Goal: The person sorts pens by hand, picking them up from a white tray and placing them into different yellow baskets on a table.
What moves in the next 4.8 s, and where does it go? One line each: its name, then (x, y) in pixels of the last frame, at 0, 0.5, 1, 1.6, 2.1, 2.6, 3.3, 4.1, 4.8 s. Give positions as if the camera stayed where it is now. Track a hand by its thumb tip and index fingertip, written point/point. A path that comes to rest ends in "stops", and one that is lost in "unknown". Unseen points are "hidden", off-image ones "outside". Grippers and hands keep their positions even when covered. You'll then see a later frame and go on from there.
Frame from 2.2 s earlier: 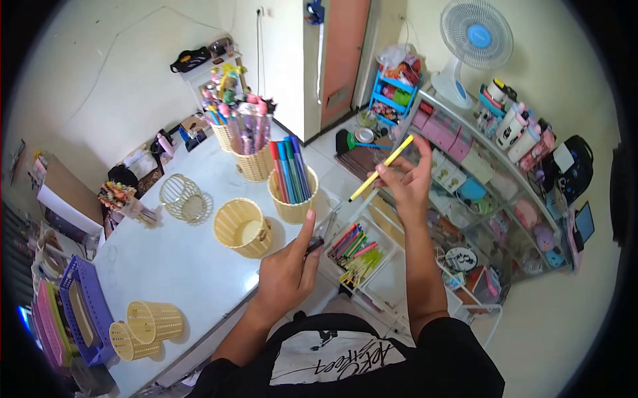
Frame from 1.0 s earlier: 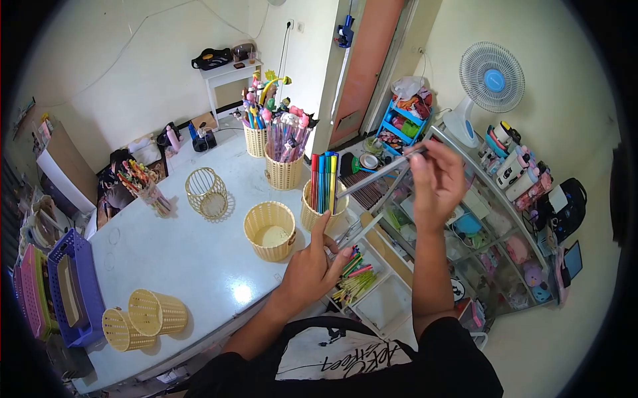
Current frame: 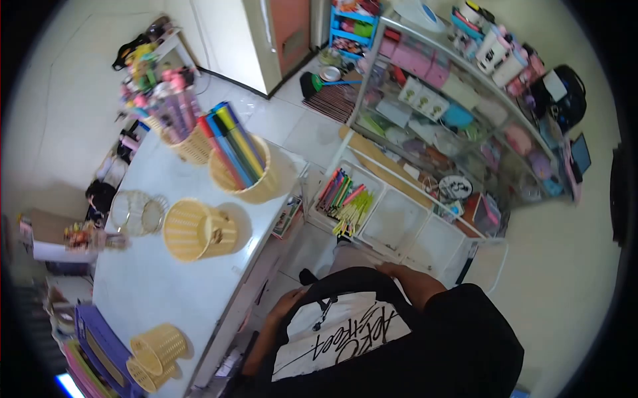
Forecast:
bright green marker: hidden hidden hidden (332, 225) (310, 247) (321, 240) (291, 219) (278, 209) (238, 135)
dark green marker: hidden hidden hidden hidden hidden hidden (324, 95) (239, 144) (239, 144)
left hand: (303, 293)/(303, 290) (281, 313)/(281, 317) (293, 302)/(291, 305) (333, 225)/(336, 230) (311, 246)/(315, 253) (323, 243)/(322, 248) (286, 232)/(279, 226) (284, 231)/(273, 218) (293, 230)/(256, 201)
right hand: (373, 276)/(374, 270) (346, 216)/(348, 222) (339, 203)/(343, 208) (338, 243)/(338, 242) (340, 196)/(343, 201) (355, 201)/(357, 199) (328, 82)/(359, 33) (278, 217)/(264, 174) (241, 144)/(226, 109)

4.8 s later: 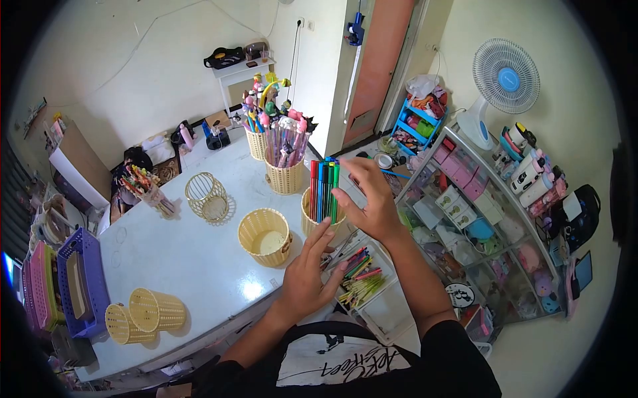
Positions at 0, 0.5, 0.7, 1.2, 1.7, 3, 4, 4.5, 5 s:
white pen with cartoon topper: hidden hidden hidden hidden hidden (332, 302) (347, 274) (321, 274) (321, 248)
yellow marker: hidden hidden hidden hidden hidden hidden (400, 242) (330, 196) (329, 191)
left hand: (345, 265)/(333, 233) (294, 336)/(292, 337) (258, 368)/(254, 369) (277, 358)/(274, 361) (288, 332)/(285, 335) (333, 301)/(333, 301) (343, 288)/(348, 293) (322, 292)/(332, 288) (321, 267)/(338, 257)
right hand: (339, 192)/(344, 166) (354, 311)/(355, 309) (354, 295)/(355, 296) (358, 265)/(360, 272) (355, 271)/(355, 277) (363, 269)/(367, 272) (415, 231)/(422, 221) (340, 191)/(344, 169) (341, 219)/(330, 190)

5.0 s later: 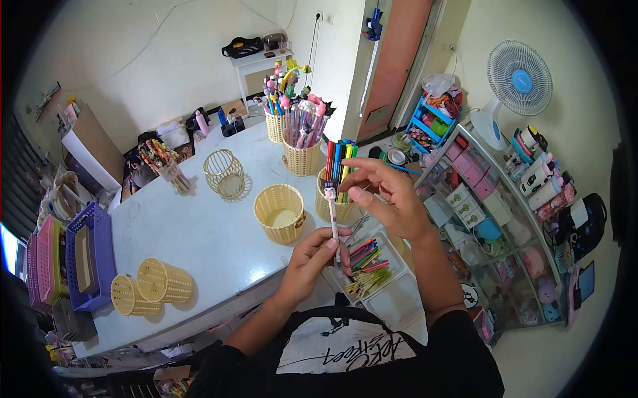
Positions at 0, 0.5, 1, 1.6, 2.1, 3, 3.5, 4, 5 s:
white pen with cartoon topper: (334, 224) (361, 185) (296, 109) (306, 121) (325, 130) stops
left hand: (333, 241)/(349, 234) (342, 242)/(356, 237) (361, 242)/(357, 213) (360, 244)/(354, 214) (362, 247)/(356, 219) (260, 335)/(257, 334) (303, 320)/(298, 319) (314, 312)/(310, 311) (365, 256)/(373, 261)
right hand: (356, 193)/(346, 166) (376, 150)/(370, 131) (297, 90)/(298, 79) (304, 101)/(310, 99) (344, 94)/(349, 94) (366, 318)/(366, 322) (359, 262)/(360, 267) (355, 261)/(357, 269) (375, 271)/(370, 283)

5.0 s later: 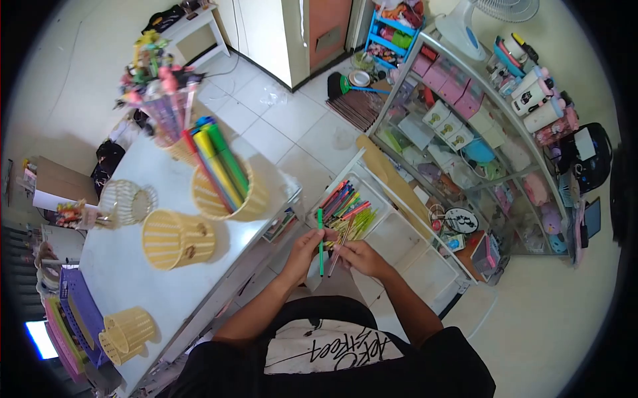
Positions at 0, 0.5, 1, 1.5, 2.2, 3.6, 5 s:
bright green marker: (321, 243) (289, 267) (261, 278) (272, 269) (228, 162) hidden hidden
brown marker: (338, 252) (285, 294) (234, 306) (153, 214) (153, 214) hidden hidden
left hand: (320, 231)/(333, 233) (285, 269)/(304, 266) (246, 285)/(273, 285) (259, 280)/(286, 274) (254, 257)/(225, 205) (269, 325)/(268, 326) (292, 269)/(298, 274)
right hand: (337, 248)/(335, 260) (300, 273)/(300, 239) (301, 228)/(301, 204) (215, 178)/(199, 143) (223, 131)/(219, 88) (339, 211)/(342, 217) (339, 202)/(346, 197)

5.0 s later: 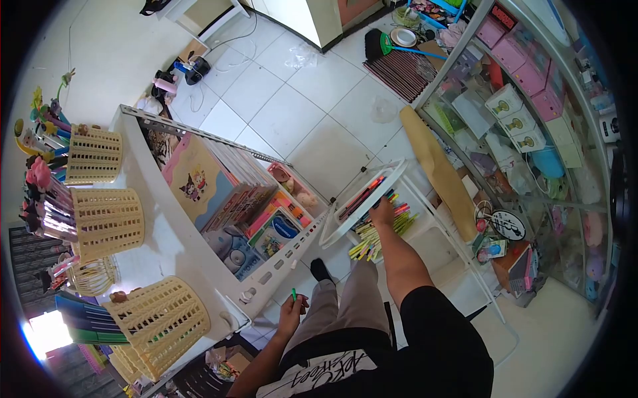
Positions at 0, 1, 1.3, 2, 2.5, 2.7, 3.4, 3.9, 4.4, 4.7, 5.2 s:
bright green marker: (294, 300) (297, 330) (237, 375) (196, 389) (123, 344) (122, 329) stops
brown marker: hidden (388, 244) outside (113, 357) stops
dark blue marker: hidden hidden hidden hidden hidden hidden hidden hidden (331, 280) (306, 299) (302, 310)
left hand: (299, 296)/(306, 300) (300, 347)/(299, 338) outside/(162, 375) outside/(155, 388) outside/(137, 355) outside/(139, 353) (274, 329)/(272, 326) (284, 319)/(284, 317) (340, 270)/(342, 272) (309, 283)/(314, 290) (303, 294)/(308, 302)
right hand: (370, 204)/(380, 197) (413, 232)/(417, 226) unknown

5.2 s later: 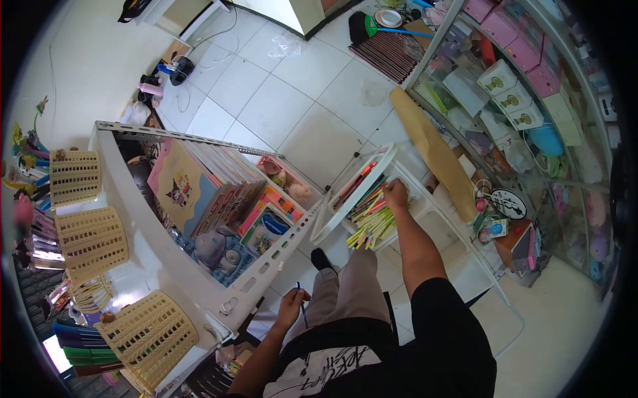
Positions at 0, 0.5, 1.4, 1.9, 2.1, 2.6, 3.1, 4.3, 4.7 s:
dark blue marker: (302, 304) (305, 307) (204, 378) (193, 382) (188, 394) hidden (114, 359) hidden hidden
left hand: (301, 289)/(307, 297) (305, 294)/(309, 300) outside outside outside outside/(136, 373) outside (276, 321)/(277, 320) (332, 274)/(329, 261)

